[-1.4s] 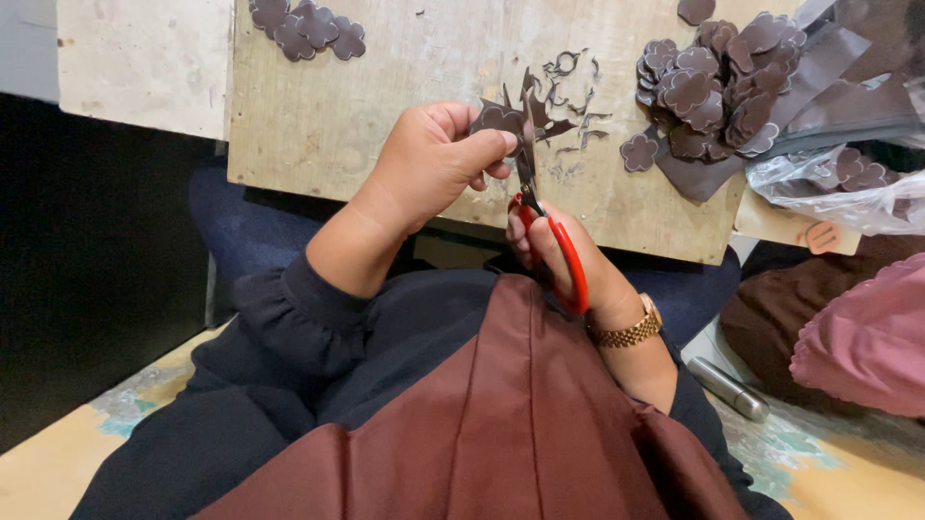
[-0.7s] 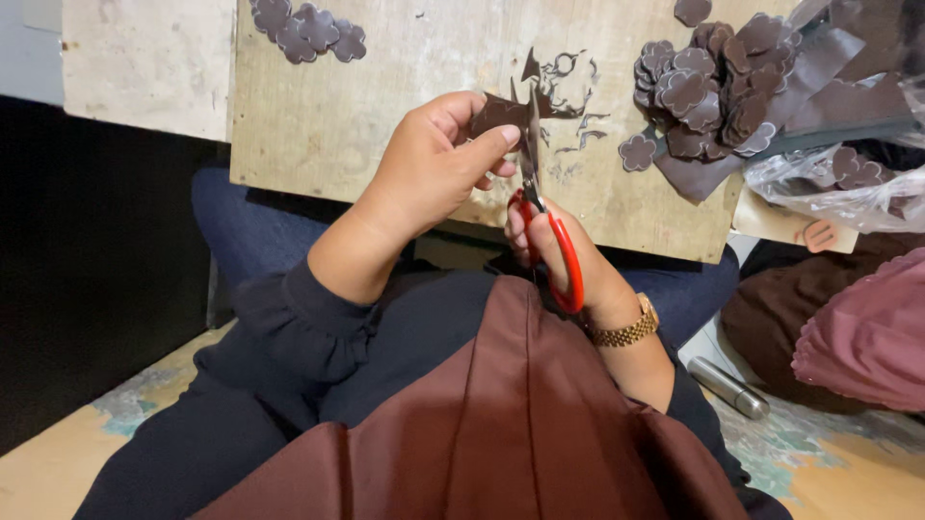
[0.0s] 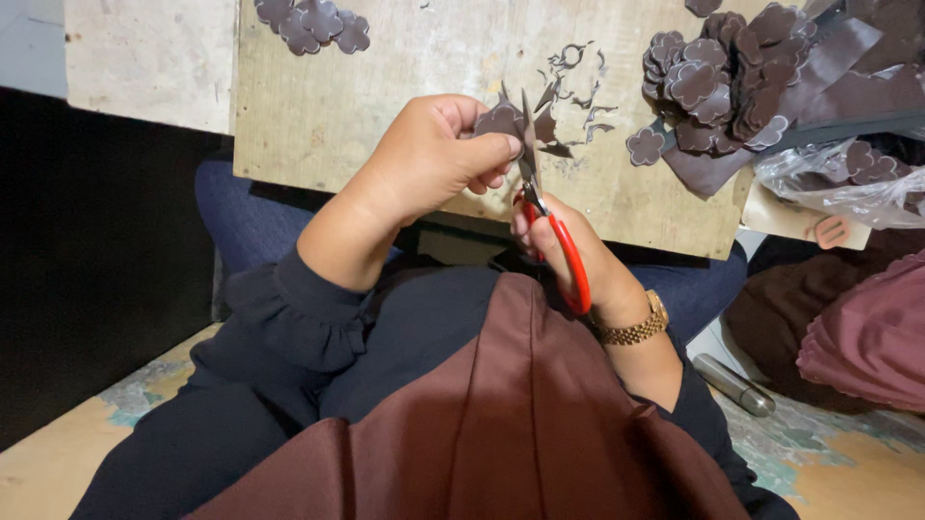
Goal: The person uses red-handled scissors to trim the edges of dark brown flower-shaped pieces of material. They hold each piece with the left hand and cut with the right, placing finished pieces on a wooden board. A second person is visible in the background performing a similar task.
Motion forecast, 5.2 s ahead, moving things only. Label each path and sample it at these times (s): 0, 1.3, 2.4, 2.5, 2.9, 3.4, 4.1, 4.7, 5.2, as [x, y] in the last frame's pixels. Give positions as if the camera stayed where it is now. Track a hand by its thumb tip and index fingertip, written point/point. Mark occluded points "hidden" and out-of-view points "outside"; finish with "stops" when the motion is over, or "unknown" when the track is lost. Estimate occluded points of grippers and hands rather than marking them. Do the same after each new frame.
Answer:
red-handled scissors: [536, 204] [540, 206] [537, 205] [536, 207] [529, 205] [519, 192] [525, 198] [533, 201] [535, 202]
left hand: [513, 142]/[509, 150] [519, 142]/[513, 147] [516, 141]/[514, 139] [519, 144]/[515, 144] [508, 145]/[508, 144] [494, 124]/[498, 119] [502, 129]/[500, 123] [504, 136]/[507, 127] [509, 136]/[511, 127]
right hand: [539, 223]/[516, 231] [546, 223]/[517, 231] [539, 225]/[511, 228] [540, 232]/[508, 231] [523, 237]/[489, 194] [524, 226]/[490, 216] [534, 220]/[496, 230] [531, 230]/[500, 202] [538, 230]/[507, 220]

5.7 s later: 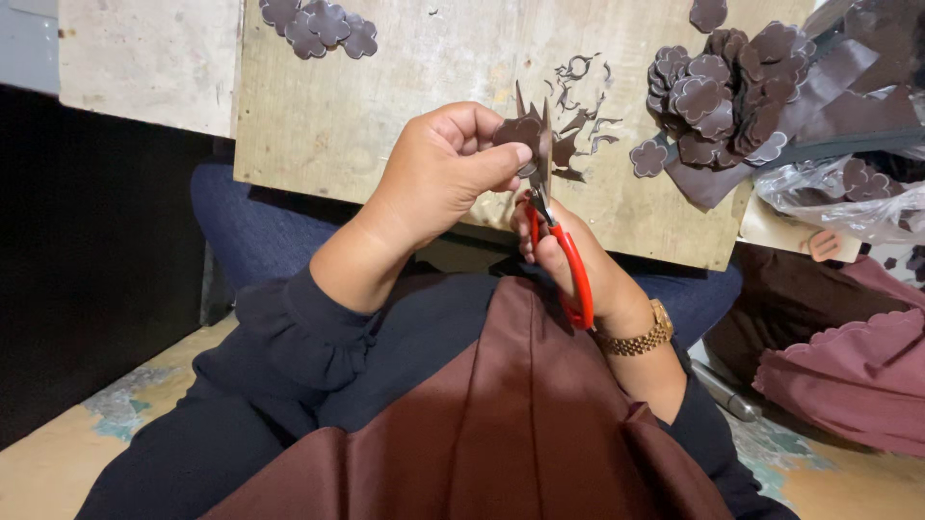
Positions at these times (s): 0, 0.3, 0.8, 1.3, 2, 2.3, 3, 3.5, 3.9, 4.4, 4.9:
dark brown flower-shaped piece: [519, 142] [522, 141] [525, 147] [516, 149] [529, 153] [531, 151] [533, 158] [539, 155] [532, 150] [521, 151] [511, 150]
left hand: [522, 150]/[518, 145] [524, 149]/[524, 147] [529, 155]/[530, 156] [520, 163]/[525, 163] [531, 165]/[534, 166] [529, 161]/[525, 148] [537, 166]/[528, 165] [539, 161]/[531, 163] [531, 151]/[535, 145] [524, 142]/[528, 143] [515, 145]/[517, 149]
right hand: [549, 247]/[508, 214] [548, 246]/[514, 229] [560, 254]/[510, 226] [554, 253]/[511, 227] [564, 248]/[513, 226] [565, 245]/[520, 237] [561, 231]/[523, 227] [555, 218]/[529, 227] [552, 218]/[525, 222] [546, 216]/[525, 232] [541, 221]/[526, 238]

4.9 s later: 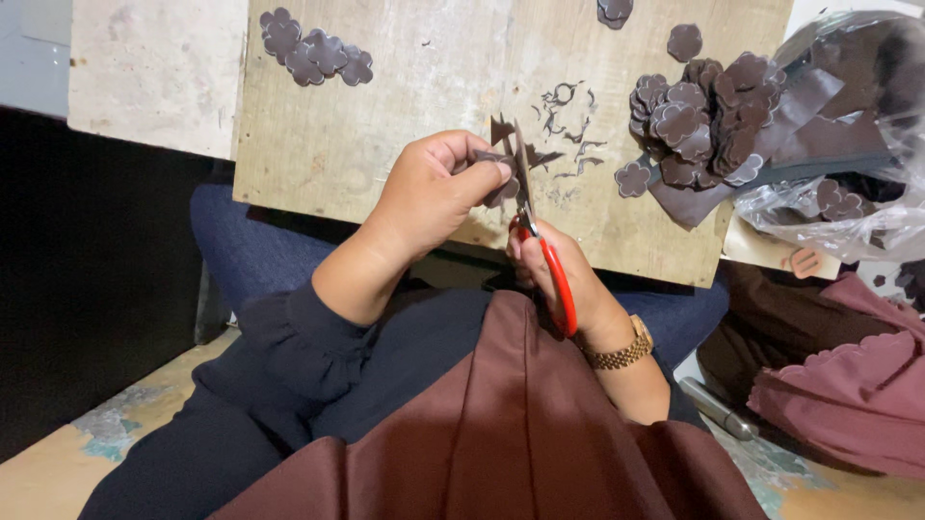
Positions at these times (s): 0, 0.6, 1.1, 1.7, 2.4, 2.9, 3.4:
dark brown flower-shaped piece: [499, 173] [491, 171] [510, 152] [504, 160] [499, 159] [494, 159] [504, 149]
left hand: [502, 169]/[504, 172] [493, 164]/[496, 171] [517, 165]/[521, 164] [510, 171]/[517, 169] stops

